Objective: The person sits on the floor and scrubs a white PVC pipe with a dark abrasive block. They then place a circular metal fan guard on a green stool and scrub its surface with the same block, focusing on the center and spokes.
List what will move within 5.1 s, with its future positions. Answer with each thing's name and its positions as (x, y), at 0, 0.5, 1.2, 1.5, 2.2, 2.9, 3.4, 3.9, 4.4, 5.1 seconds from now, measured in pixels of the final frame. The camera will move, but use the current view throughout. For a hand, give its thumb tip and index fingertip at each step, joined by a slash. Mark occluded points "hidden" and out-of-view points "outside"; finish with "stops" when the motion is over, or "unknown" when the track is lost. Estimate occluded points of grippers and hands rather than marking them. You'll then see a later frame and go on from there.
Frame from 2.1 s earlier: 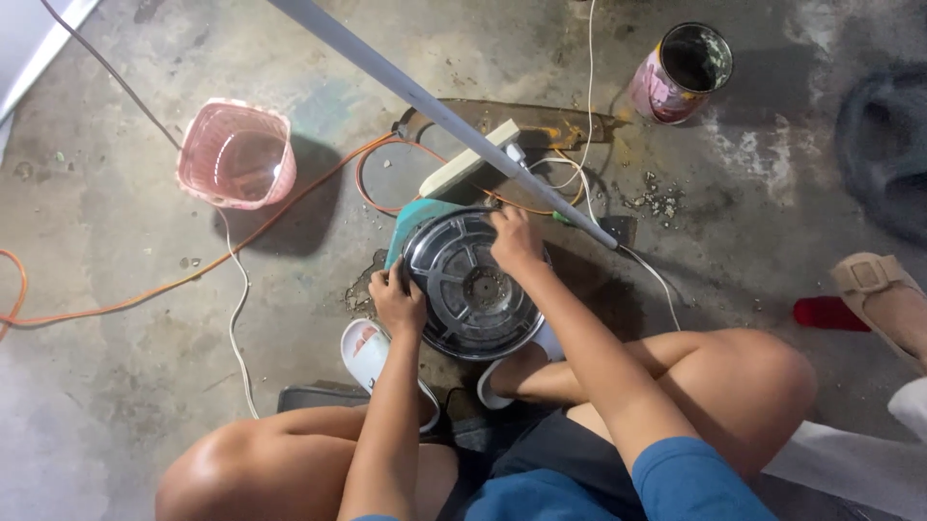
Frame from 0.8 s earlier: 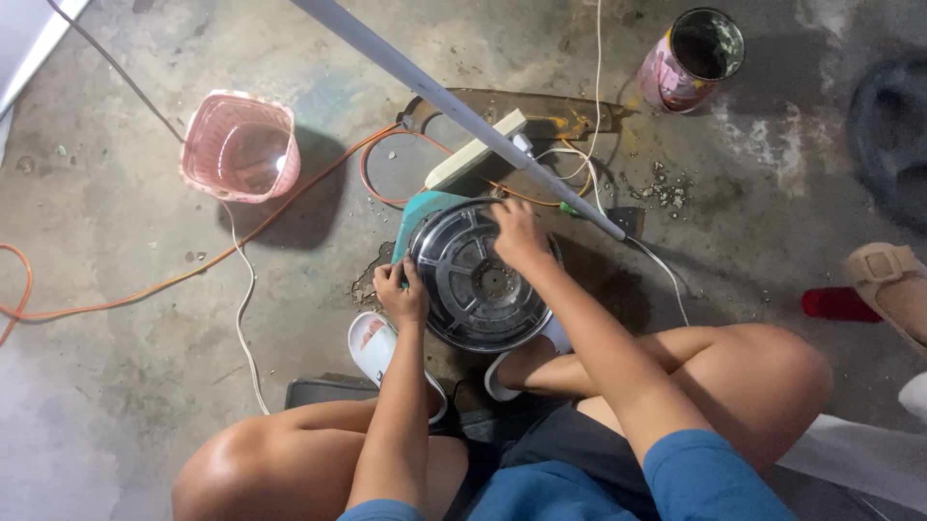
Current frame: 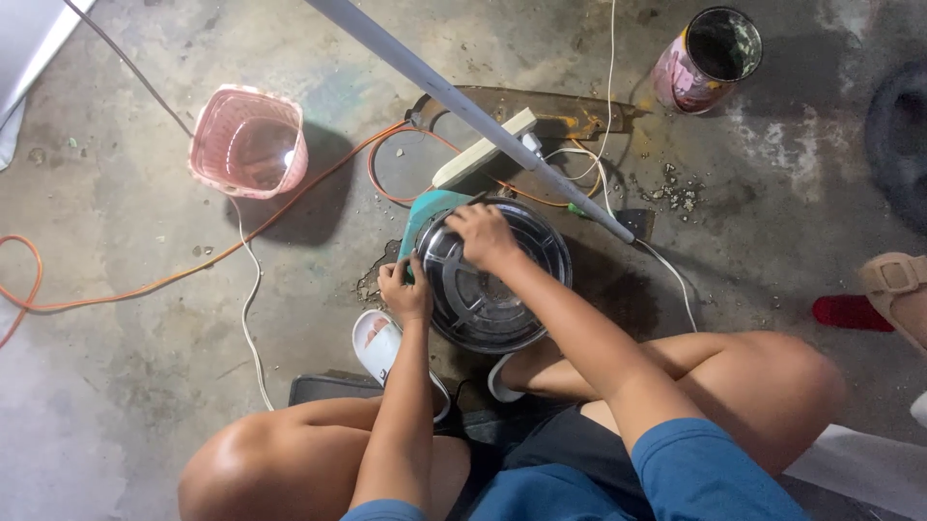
dark abrasive block: (461, 219) (550, 239) (454, 219) (431, 258) (526, 213) (543, 236) (466, 215) (432, 260) (439, 261) (511, 319)
right hand: (471, 230)/(449, 224) (550, 257)/(550, 246) (464, 236)/(449, 233) (451, 280)/(426, 279) (532, 230)/(522, 220) (543, 254)/(543, 241) (472, 231)/(455, 222) (452, 289)/(433, 289) (435, 297)/(433, 293) (513, 357)/(502, 340)

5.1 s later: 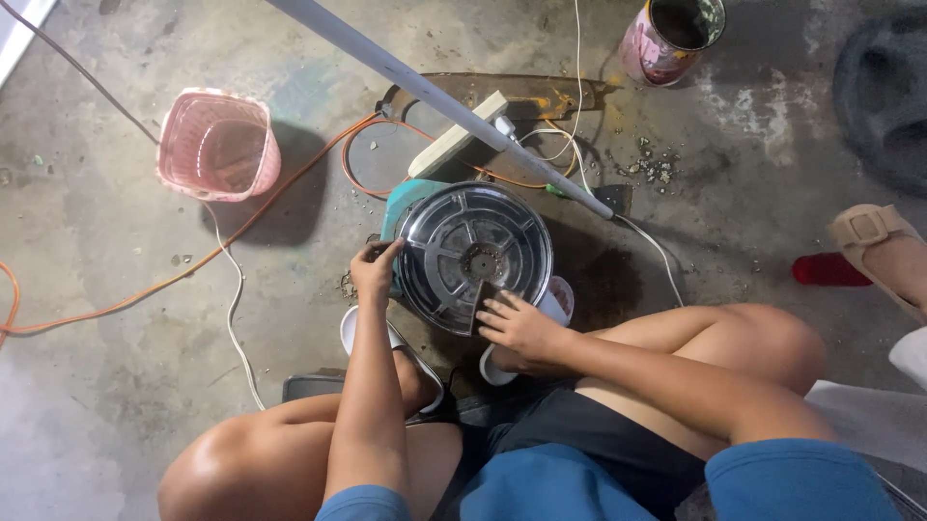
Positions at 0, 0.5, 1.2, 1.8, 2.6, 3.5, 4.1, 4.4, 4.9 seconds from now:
round metal fan guard: (474, 259) (478, 257) (474, 256) (471, 252) (467, 239) (480, 247) stops
dark abrasive block: (490, 307) (427, 259) (443, 248) (473, 274) (493, 231) (489, 209) (486, 223) (484, 217) (488, 214)
left hand: (401, 242)/(394, 245) (404, 243)/(395, 246) (399, 243)/(394, 249) (398, 240)/(392, 247) (399, 251)/(389, 242) (451, 262)/(405, 219) (456, 263)/(404, 219) stops
right hand: (493, 344)/(481, 328) (424, 323)/(413, 277) (417, 298)/(417, 250) (448, 323)/(455, 272) (467, 259)/(470, 224) (479, 248)/(466, 220) (491, 254)/(475, 221) (491, 225)/(489, 207) (471, 231)/(477, 199)

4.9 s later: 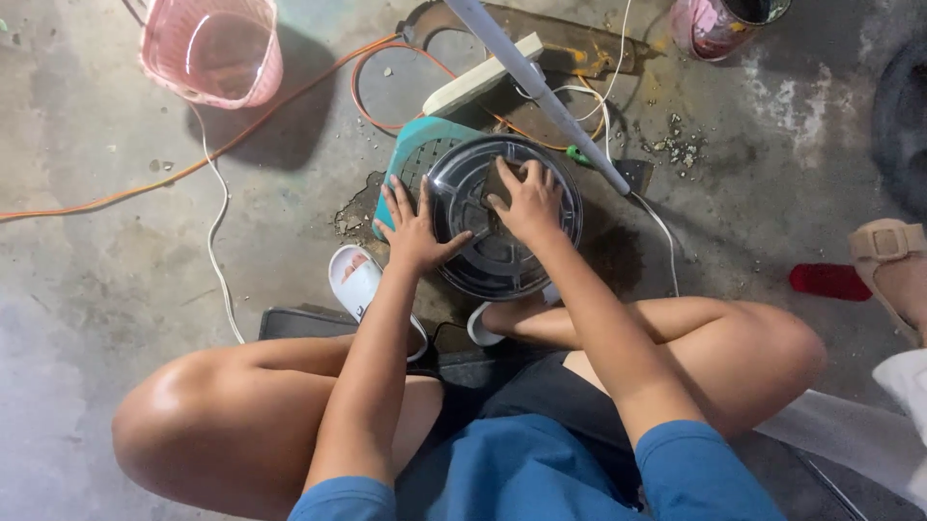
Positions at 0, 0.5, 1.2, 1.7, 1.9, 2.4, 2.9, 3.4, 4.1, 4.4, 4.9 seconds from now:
dark abrasive block: (510, 181) (506, 178) (513, 194) (512, 200) (513, 200) (517, 195) (513, 197) (519, 207) (517, 205) (514, 198) (519, 189)
right hand: (489, 198)/(500, 163) (492, 205)/(496, 152) (498, 233)/(492, 173) (503, 234)/(495, 186) (500, 235)/(493, 183) (488, 230)/(484, 191) (486, 231)/(474, 198) (475, 229)/(481, 193) (477, 202)/(485, 183) (476, 209)/(477, 186) (481, 207)/(480, 179)

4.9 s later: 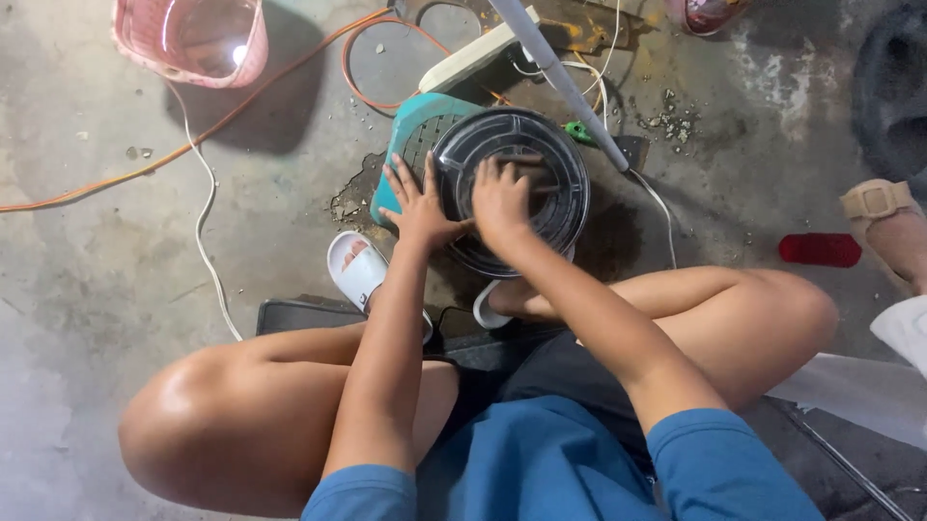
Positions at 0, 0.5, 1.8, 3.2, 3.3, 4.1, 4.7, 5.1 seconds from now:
dark abrasive block: (521, 171) (524, 168) (533, 159) (530, 155) (528, 151) (530, 142) (529, 158) (528, 150)
left hand: (477, 221)/(426, 153) (479, 222)/(425, 152) (481, 218)/(427, 150) (455, 159)/(422, 143) (453, 161)/(436, 127) (455, 158)/(450, 130) (450, 163)/(447, 135) (452, 165)/(445, 140)
right hand: (483, 191)/(482, 162) (488, 209)/(487, 161) (499, 172)/(488, 170) (494, 172)/(486, 170) (495, 167)/(489, 170) (502, 159)/(497, 163) (496, 173)/(492, 177) (499, 162)/(498, 170)

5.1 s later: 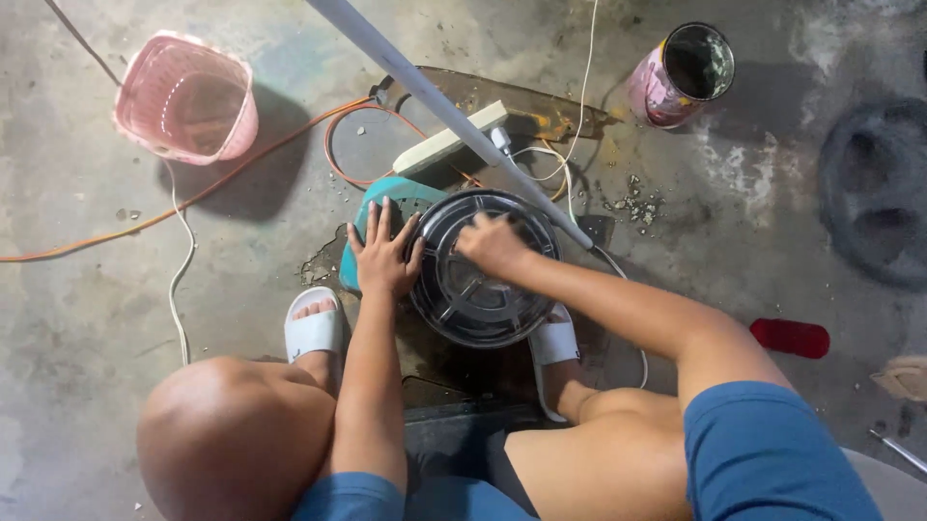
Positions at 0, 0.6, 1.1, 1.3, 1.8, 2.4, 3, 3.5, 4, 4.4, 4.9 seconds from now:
dark abrasive block: (498, 227) (504, 210) (489, 233) (494, 229) (504, 218) (495, 229) (495, 229) (495, 230) (501, 233) (497, 229) (480, 222)
left hand: (423, 241)/(418, 217) (434, 265)/(412, 209) (435, 260)/(414, 209) stops
right hand: (470, 238)/(470, 245) (477, 223)/(480, 230) (471, 242)/(470, 243) (474, 247)/(469, 245) (469, 230)/(475, 236) (468, 241)/(470, 243) (471, 241)/(461, 230) (472, 241)/(470, 237) (490, 258)/(468, 245) (494, 255)/(463, 245) (478, 250)/(447, 241)

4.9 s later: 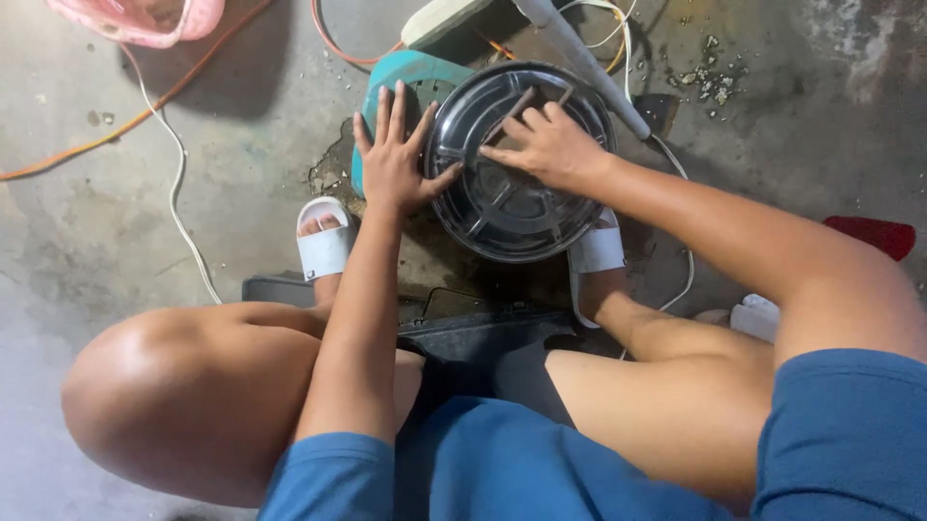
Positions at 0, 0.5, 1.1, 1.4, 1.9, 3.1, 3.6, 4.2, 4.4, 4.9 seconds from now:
right hand: (517, 153)/(480, 143) (532, 157)/(500, 152) (528, 162)/(494, 153) (533, 161)/(498, 150) (512, 155)/(483, 148) (518, 152)/(489, 144) (513, 150)/(482, 142) (523, 157)/(496, 150) (512, 155)/(485, 146) (517, 153)/(488, 147)

